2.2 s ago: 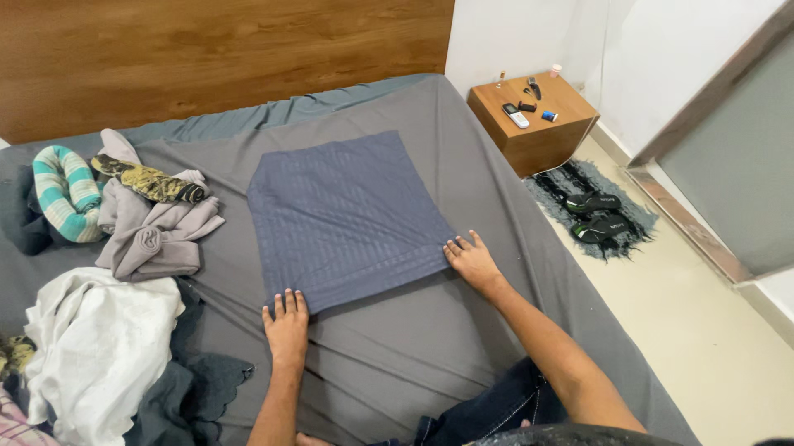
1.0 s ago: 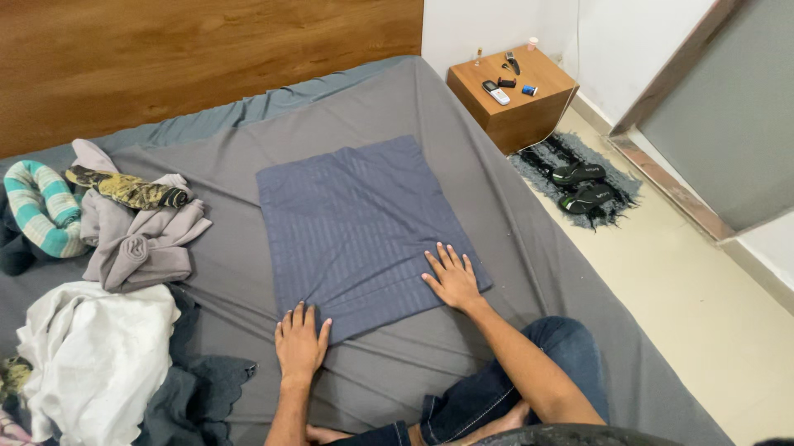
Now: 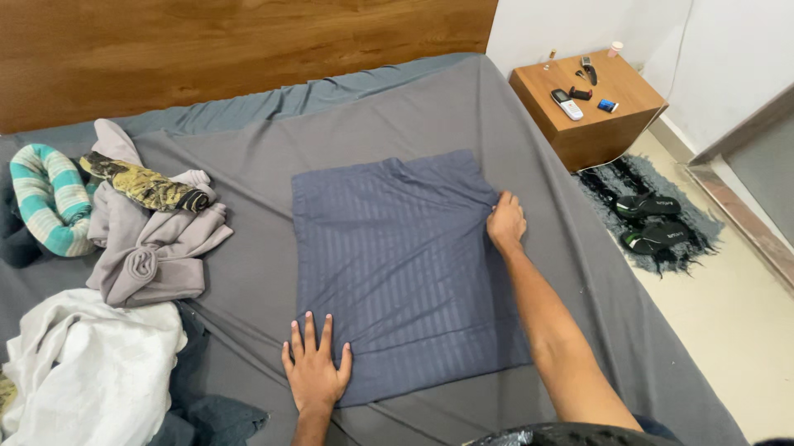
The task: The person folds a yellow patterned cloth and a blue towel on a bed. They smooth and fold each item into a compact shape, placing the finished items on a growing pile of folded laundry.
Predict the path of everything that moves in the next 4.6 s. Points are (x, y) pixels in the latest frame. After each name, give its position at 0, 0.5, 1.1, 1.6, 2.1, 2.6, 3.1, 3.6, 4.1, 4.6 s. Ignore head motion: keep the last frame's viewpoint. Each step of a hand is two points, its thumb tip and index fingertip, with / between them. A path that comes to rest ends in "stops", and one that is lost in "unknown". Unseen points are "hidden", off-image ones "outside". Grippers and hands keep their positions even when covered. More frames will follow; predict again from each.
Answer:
blue striped towel: (401, 275) (404, 275) (396, 271) (401, 278) (400, 271) (392, 254) (390, 252) (391, 251) stops
left hand: (345, 345)/(326, 315) (332, 350)/(304, 322) (299, 371)/(286, 363) (293, 373)/(276, 365) (312, 393)/(325, 355) (298, 356)/(299, 344) (292, 336)/(280, 335) (302, 329)/(283, 322) (370, 356)/(362, 319) (369, 354)/(350, 309)
right hand: (491, 206)/(499, 192) (494, 383)/(489, 331) (510, 322)/(526, 314) (506, 322)/(528, 298) (497, 360)/(482, 318) (513, 314)/(504, 306) (512, 283)/(522, 288) (497, 284)/(516, 267) (354, 346)/(356, 305) (449, 320)/(456, 277)

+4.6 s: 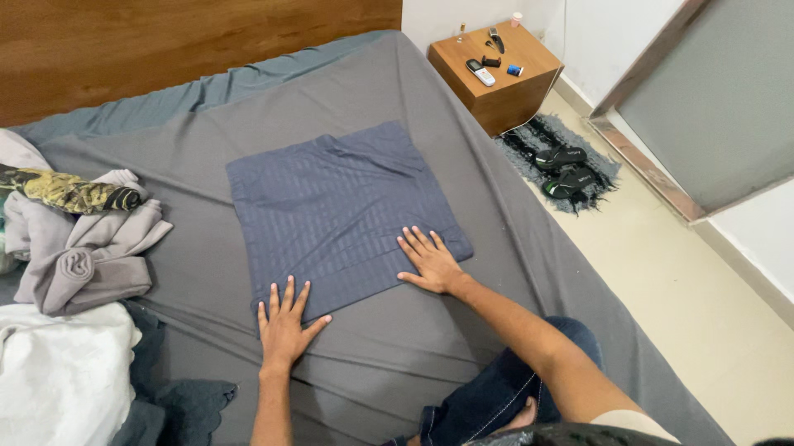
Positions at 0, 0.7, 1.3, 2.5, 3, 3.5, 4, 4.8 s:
blue striped towel: (342, 221) (342, 222) (349, 235) (344, 240) (351, 231) stops
left hand: (330, 319)/(306, 282) (285, 322)/(284, 294) (277, 331)/(274, 325) (337, 326)/(322, 295) (334, 322)/(305, 290) (331, 320)/(298, 288) unknown
right hand: (400, 276)/(401, 237) (456, 260)/(439, 238) (464, 254)/(464, 254) (341, 319)/(349, 273) (343, 301)/(348, 263) (456, 247)/(465, 230) (448, 247)/(462, 255) (455, 236)/(462, 246)

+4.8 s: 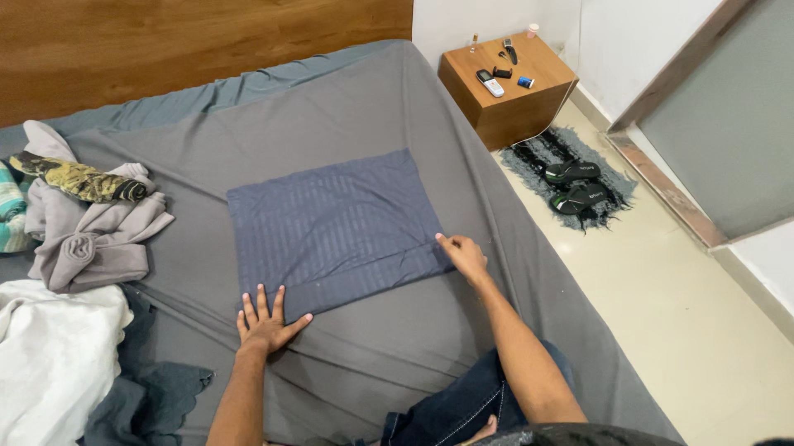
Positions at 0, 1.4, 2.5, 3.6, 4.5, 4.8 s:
blue striped towel: (337, 232) (339, 233) (335, 236) (343, 254) stops
left hand: (312, 320)/(281, 289) (313, 320)/(282, 289) (316, 319)/(285, 286) (263, 332)/(258, 325) (284, 311)/(259, 295) (318, 328)/(305, 294)
right hand: (441, 241)/(449, 252) (472, 236)/(476, 239) (414, 274)/(411, 246) (446, 273)/(443, 265) (399, 272)/(420, 242) (296, 318)/(303, 283)

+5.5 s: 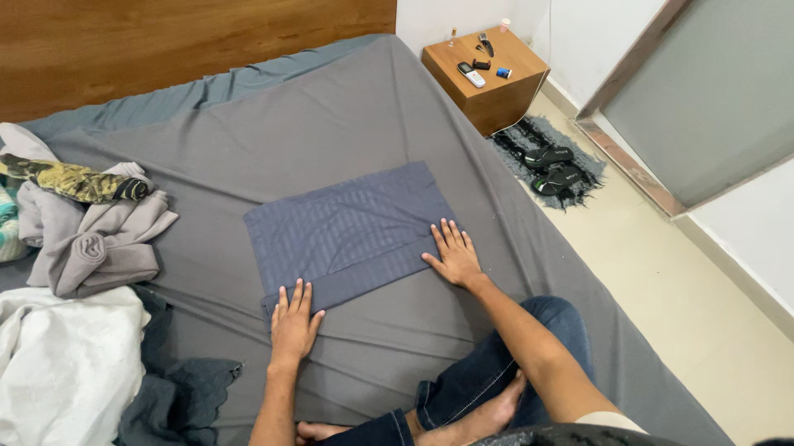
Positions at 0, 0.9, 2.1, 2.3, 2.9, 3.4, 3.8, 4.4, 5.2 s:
blue striped towel: (355, 239) (354, 255) (360, 264) (373, 254) (354, 261) (353, 262) (352, 262) (350, 263) (358, 265)
left hand: (324, 312)/(308, 283) (282, 336)/(291, 316) (348, 321)/(328, 294) (333, 321)/(312, 295) (267, 327)/(253, 327) (265, 323)/(255, 329) (262, 325)/(255, 329) (262, 322)/(254, 330) (281, 335)/(266, 351)
right hand: (425, 256)/(436, 226) (455, 262)/(448, 254) (441, 252)/(455, 229) (412, 301)/(405, 270) (457, 251)/(464, 246) (456, 249)/(465, 247) (460, 241)/(465, 244) (455, 246)/(461, 248) (462, 258)/(473, 259)

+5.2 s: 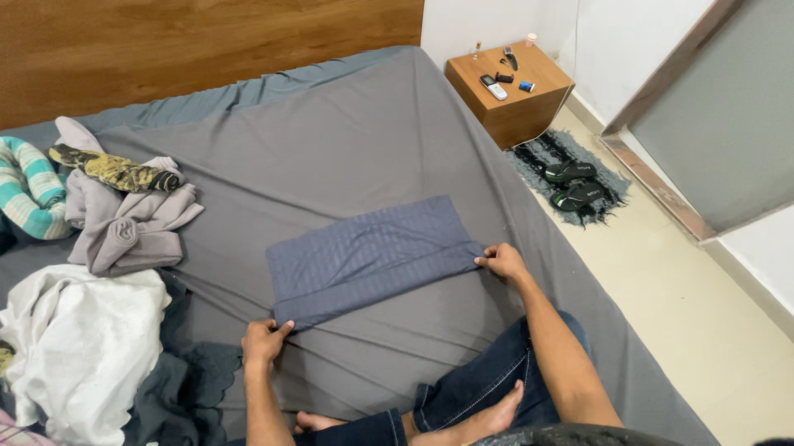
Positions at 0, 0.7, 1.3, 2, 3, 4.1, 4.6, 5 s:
left hand: (295, 321)/(280, 335) (334, 315)/(307, 283) (309, 316)/(305, 292) (290, 302)/(273, 299) (340, 302)/(318, 273) (336, 300)/(316, 273) (336, 298)/(311, 271) (337, 305)/(308, 280)
right hand: (474, 261)/(485, 263) (398, 303)/(384, 278) (460, 263)/(449, 254) (460, 233)/(466, 225) (411, 270)/(408, 238) (468, 237)/(473, 233) (461, 241)/(471, 235) (459, 242)/(468, 240)

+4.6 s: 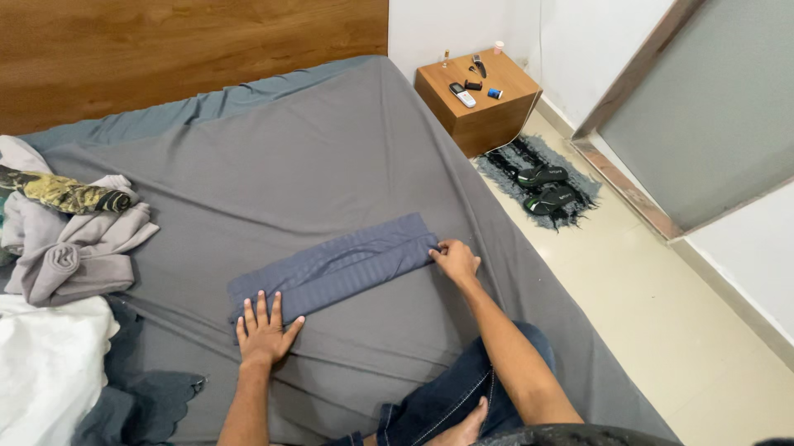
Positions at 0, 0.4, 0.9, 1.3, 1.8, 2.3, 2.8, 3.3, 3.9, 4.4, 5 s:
blue striped towel: (335, 269) (333, 277) (337, 273) (342, 273) (345, 271) (333, 283) (336, 279) (333, 288) (335, 278) (342, 278) (345, 275)
left hand: (301, 320)/(275, 293) (302, 328)/(272, 303) (299, 325)/(269, 298) (296, 326)/(264, 294) (252, 327)/(239, 330) (260, 347)/(247, 313) (243, 324)/(237, 316) (232, 313)/(217, 312) (280, 313)/(265, 288) (245, 299)/(240, 295) (253, 293)/(250, 287)
right hand: (430, 255)/(440, 249) (428, 256)/(438, 254) (439, 261)/(445, 260) (443, 261)/(451, 260) (436, 247)/(448, 260) (430, 279)/(425, 247) (429, 262)/(428, 253) (425, 257)/(430, 249) (417, 254)/(420, 238) (437, 239)/(439, 238) (441, 236)/(443, 234)

